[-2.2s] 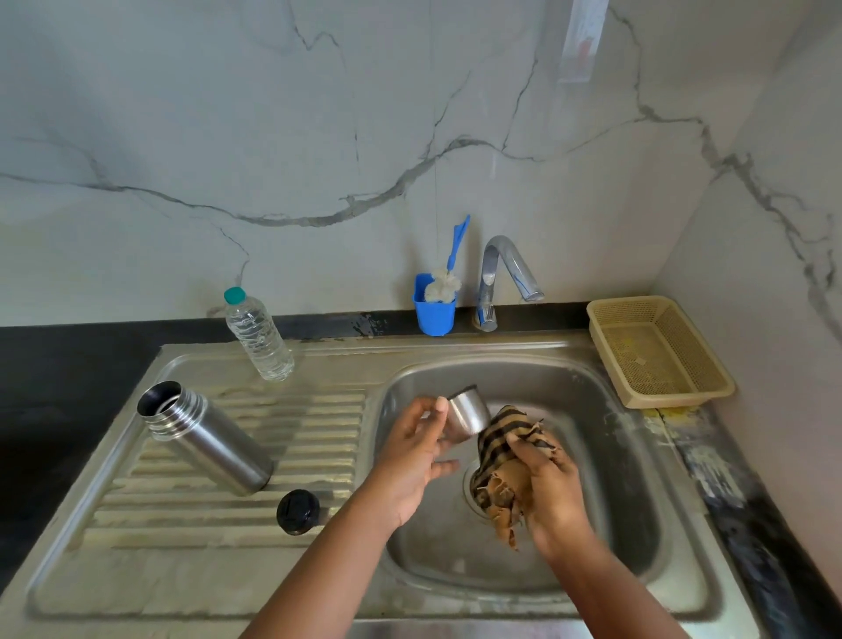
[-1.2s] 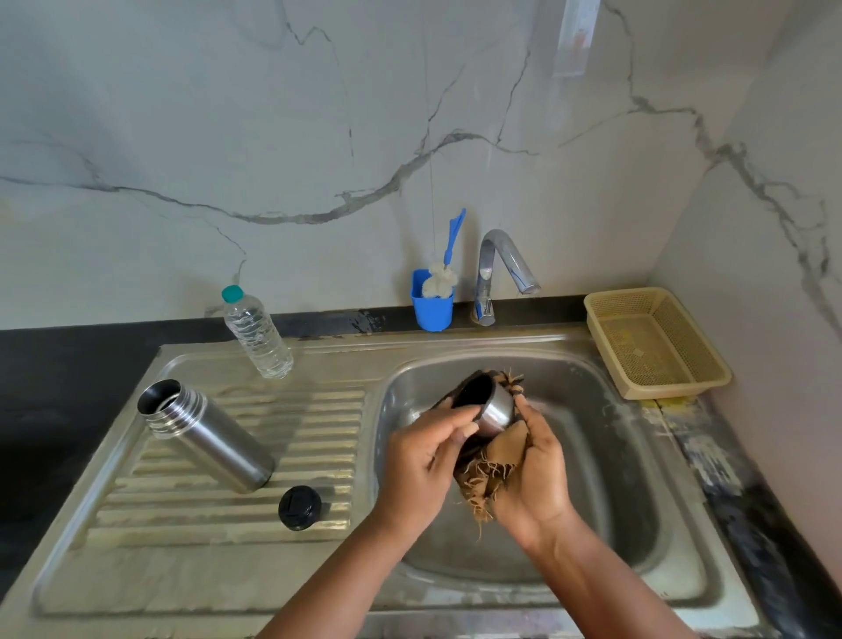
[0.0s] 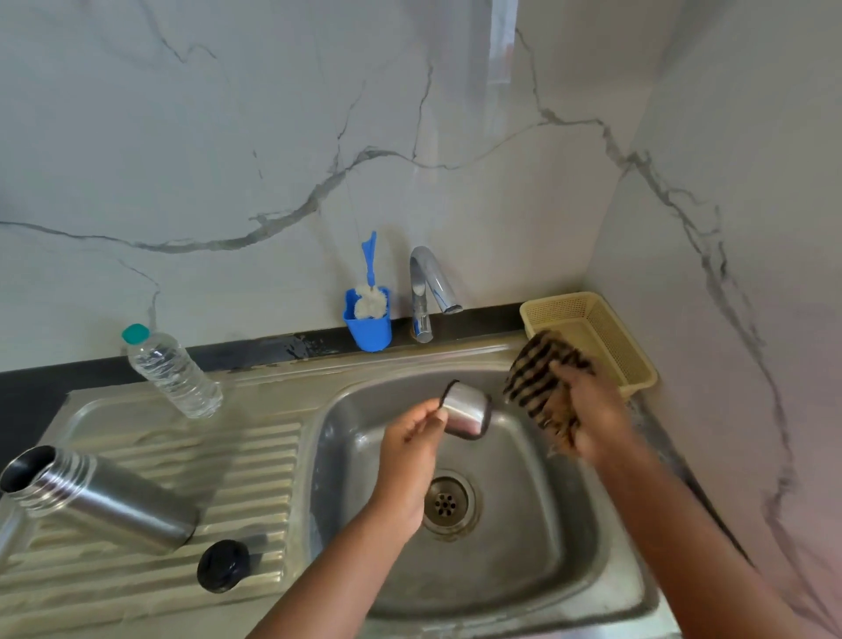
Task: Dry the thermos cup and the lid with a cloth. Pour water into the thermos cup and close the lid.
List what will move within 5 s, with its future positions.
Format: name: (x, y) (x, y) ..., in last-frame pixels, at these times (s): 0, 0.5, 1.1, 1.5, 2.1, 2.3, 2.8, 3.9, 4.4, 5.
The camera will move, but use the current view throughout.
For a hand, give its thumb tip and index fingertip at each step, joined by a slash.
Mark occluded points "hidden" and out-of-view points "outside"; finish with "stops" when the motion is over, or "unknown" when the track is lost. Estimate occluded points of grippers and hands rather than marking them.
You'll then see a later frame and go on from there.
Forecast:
small steel thermos cup: (464, 410) (452, 428) (414, 440) (306, 470) (249, 475) (232, 479) stops
brown checked cloth: (545, 385) (573, 340) (576, 354) stops
steel thermos flask: (105, 502) (105, 502) (105, 502) (105, 502) (105, 502) (105, 502) (76, 529) outside stops
left hand: (443, 411)/(473, 415) (426, 434)/(436, 425) (394, 448)/(406, 441) (299, 477)/(304, 454) (176, 545)/(168, 524) (121, 557)/(69, 541) (95, 546)/(29, 502) outside (105, 365)/(101, 344) (131, 357)/(126, 337)
right hand: (555, 367)/(561, 357) (585, 329)/(594, 329) (427, 397)/(418, 348) (301, 496)/(303, 461) (250, 508)/(249, 451) (171, 514)/(175, 434) (60, 554)/(74, 479) outside (108, 365)/(144, 317) (136, 372)/(142, 335)

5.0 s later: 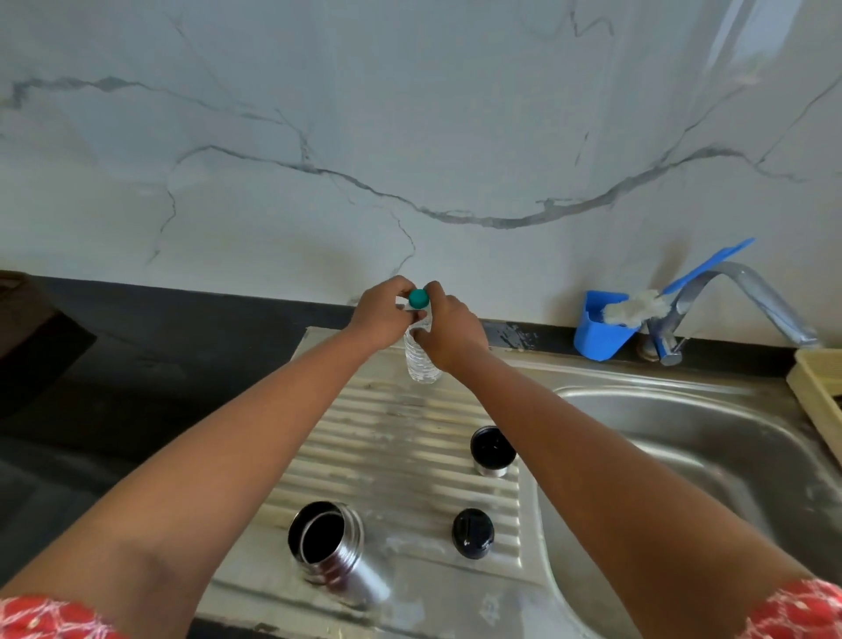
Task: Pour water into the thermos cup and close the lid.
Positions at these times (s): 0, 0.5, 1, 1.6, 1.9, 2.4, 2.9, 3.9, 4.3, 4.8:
clear plastic water bottle: (421, 343) (477, 359) (505, 565) (494, 586) (496, 581) (494, 576) (502, 578) (471, 571) (474, 559) (471, 558)
teal bottle cap: (418, 299) (483, 281) (523, 530) (514, 579) (503, 564) (513, 580) (524, 591) (518, 623) (519, 634) outside
left hand: (422, 314)/(416, 294) (495, 314)/(488, 283) (535, 565)/(525, 519) outside/(524, 556) (559, 629)/(532, 556) (548, 626)/(529, 554) (554, 628)/(535, 561) (512, 618)/(487, 567) outside/(474, 532) (376, 590)/(275, 486)
right hand: (419, 328)/(428, 295) (465, 349)/(492, 289) (511, 605)/(530, 529) (488, 574)/(510, 537) (513, 596)/(508, 574) (487, 602)/(492, 546) (509, 610)/(477, 543) (528, 638)/(515, 610) outside/(470, 554) outside/(459, 553)

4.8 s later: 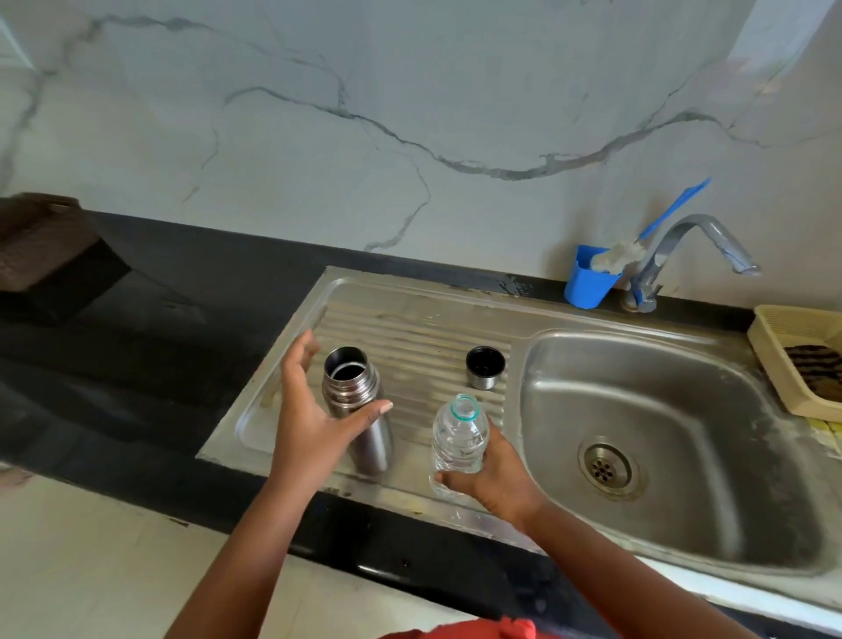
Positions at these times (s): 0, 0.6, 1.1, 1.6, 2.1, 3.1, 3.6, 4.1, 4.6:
steel thermos flask: (359, 412) (430, 423) (456, 425) stops
clear plastic water bottle: (459, 447) (519, 395) (549, 390) (575, 373) (582, 365) (600, 350) (592, 349) (590, 349) (591, 342)
left hand: (388, 410)/(315, 330) (459, 438)/(430, 374) (485, 449)/(462, 383) stops
right hand: (439, 483)/(451, 419) (499, 434)/(510, 367) (549, 432)/(548, 375) (563, 400)/(548, 343) (577, 391)/(558, 334) (615, 376)/(585, 318) (607, 373)/(572, 321) (608, 375)/(566, 324) (611, 366)/(568, 318)

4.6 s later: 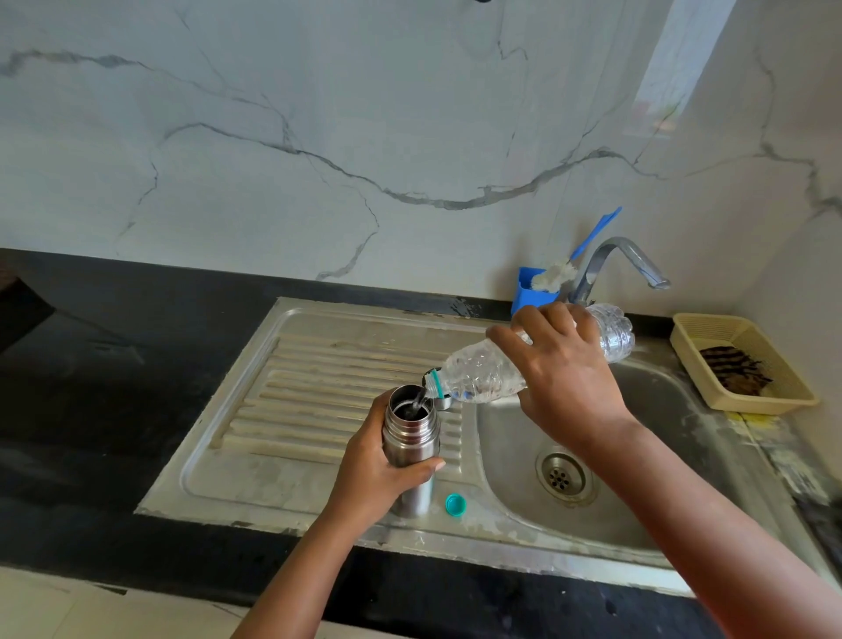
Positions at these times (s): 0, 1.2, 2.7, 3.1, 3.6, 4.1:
clear plastic water bottle: (531, 357) (533, 349) (528, 329) (533, 315) (529, 289) (496, 306)
right hand: (551, 378)/(509, 336) (556, 361)/(510, 324) (547, 345)/(500, 308) (557, 329)/(502, 294) (543, 278)/(496, 262) (489, 290)/(458, 292)

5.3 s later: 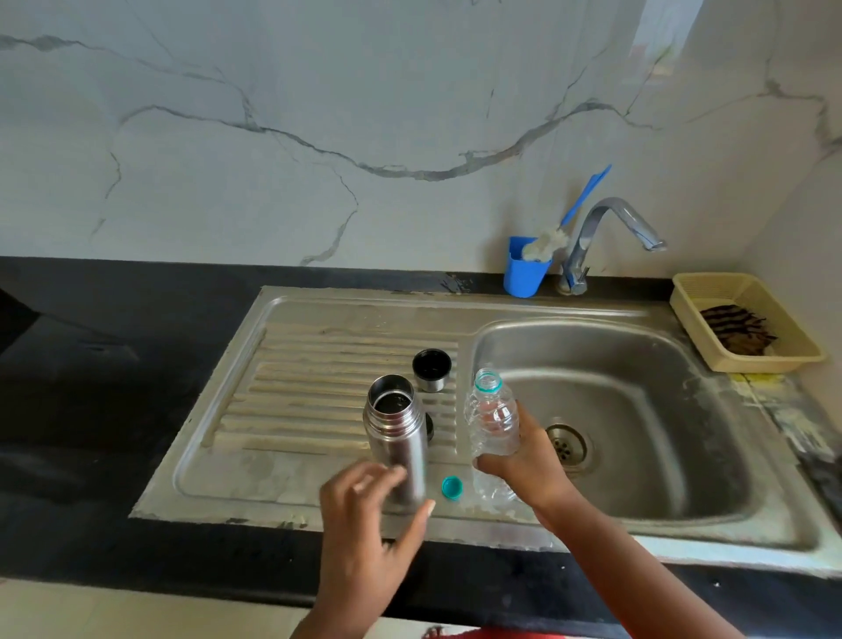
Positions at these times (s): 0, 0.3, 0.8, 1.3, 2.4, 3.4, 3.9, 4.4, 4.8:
clear plastic water bottle: (492, 437) (506, 436) (524, 443) (531, 446) (561, 450) (533, 398) (483, 308) (430, 274) (422, 277)
teal bottle cap: (451, 487) (451, 480) (482, 444) (524, 395) (566, 375) (555, 313) (487, 232) (432, 224) (422, 236)
left hand: (429, 503)/(396, 458) (460, 570)/(479, 524) (490, 492)/(490, 465) (534, 407)/(530, 391) (567, 387)/(572, 359) (582, 328)/(564, 304) (508, 257)/(497, 201) (436, 268)/(423, 233) (426, 275)/(410, 251)
right hand: (474, 467)/(484, 412) (490, 469)/(496, 417) (510, 474)/(513, 423) (514, 478)/(519, 417) (566, 486)/(535, 439) (536, 430)/(507, 381) (472, 343)/(465, 283) (430, 285)/(444, 241) (421, 286)/(433, 249)

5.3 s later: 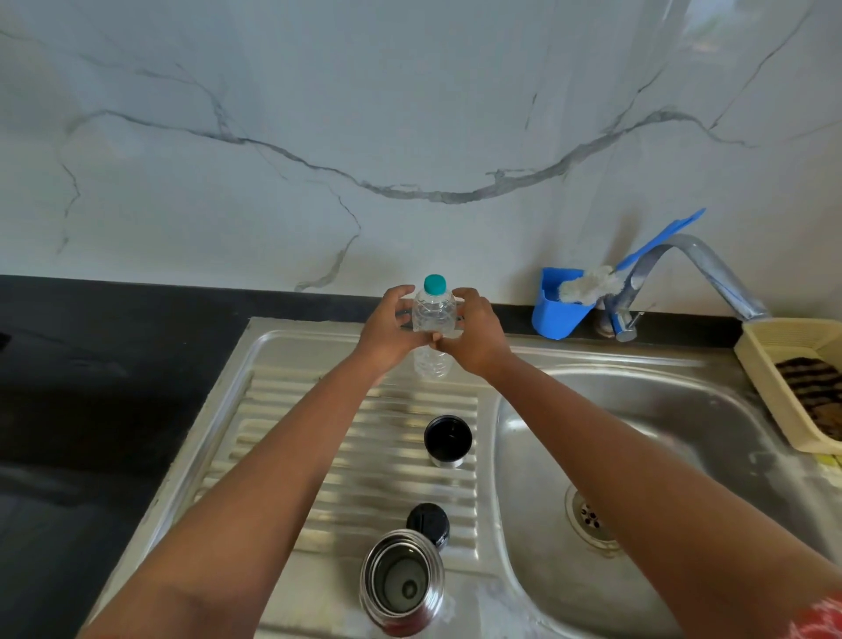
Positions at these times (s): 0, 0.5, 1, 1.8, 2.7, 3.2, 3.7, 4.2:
steel thermos flask: (403, 582) (403, 582) (403, 582) (403, 582) (407, 616) (408, 619) (407, 625) (408, 632)
black thermos stopper lid: (428, 524) (428, 524) (440, 523) (406, 538) (394, 583) (393, 607) (395, 601) (395, 608)
left hand: (442, 337)/(414, 290) (412, 418)/(399, 392) (411, 530)/(408, 510) (337, 526)/(370, 499) (420, 621)/(410, 538) (429, 627)/(416, 543) outside/(415, 535) outside/(418, 537)
right hand: (430, 344)/(455, 294) (443, 444)/(440, 400) (440, 546)/(417, 495) (417, 578)/(382, 479) (359, 625)/(383, 531) (392, 613)/(341, 574) (422, 620)/(349, 590) (415, 622)/(353, 598)

